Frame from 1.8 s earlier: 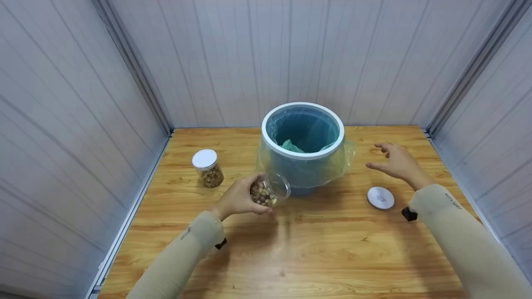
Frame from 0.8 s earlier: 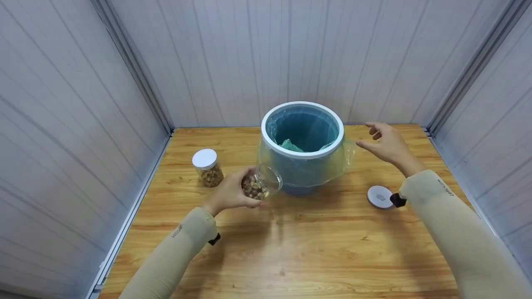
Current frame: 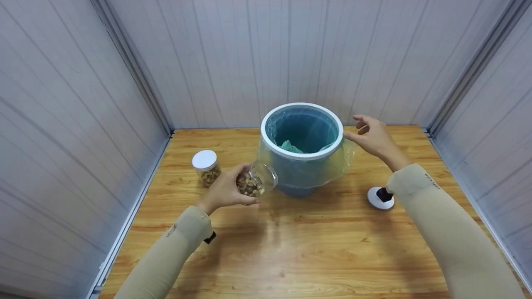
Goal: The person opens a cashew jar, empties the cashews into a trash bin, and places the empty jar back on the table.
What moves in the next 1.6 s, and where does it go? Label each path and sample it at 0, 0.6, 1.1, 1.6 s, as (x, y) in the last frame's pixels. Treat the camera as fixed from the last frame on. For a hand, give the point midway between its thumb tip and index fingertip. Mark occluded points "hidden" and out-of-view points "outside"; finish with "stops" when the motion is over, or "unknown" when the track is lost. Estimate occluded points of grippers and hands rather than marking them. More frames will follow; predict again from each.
clear open cashew jar: (256, 180) (252, 175) (250, 172) (250, 165)
left hand: (255, 182) (252, 177) (250, 173) (250, 165)
right hand: (346, 123) (338, 120) (331, 120) (332, 122)

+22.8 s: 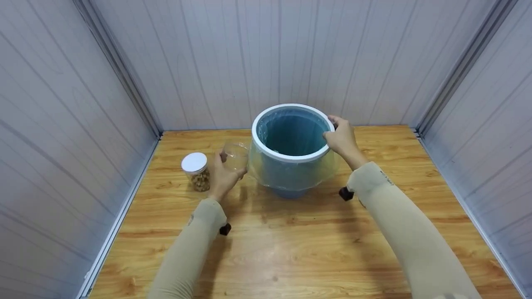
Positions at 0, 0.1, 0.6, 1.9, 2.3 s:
clear open cashew jar: (235, 157) (235, 159) (237, 166) (235, 178) (233, 181)
left hand: (234, 158) (234, 159) (237, 167) (234, 175) (230, 179)

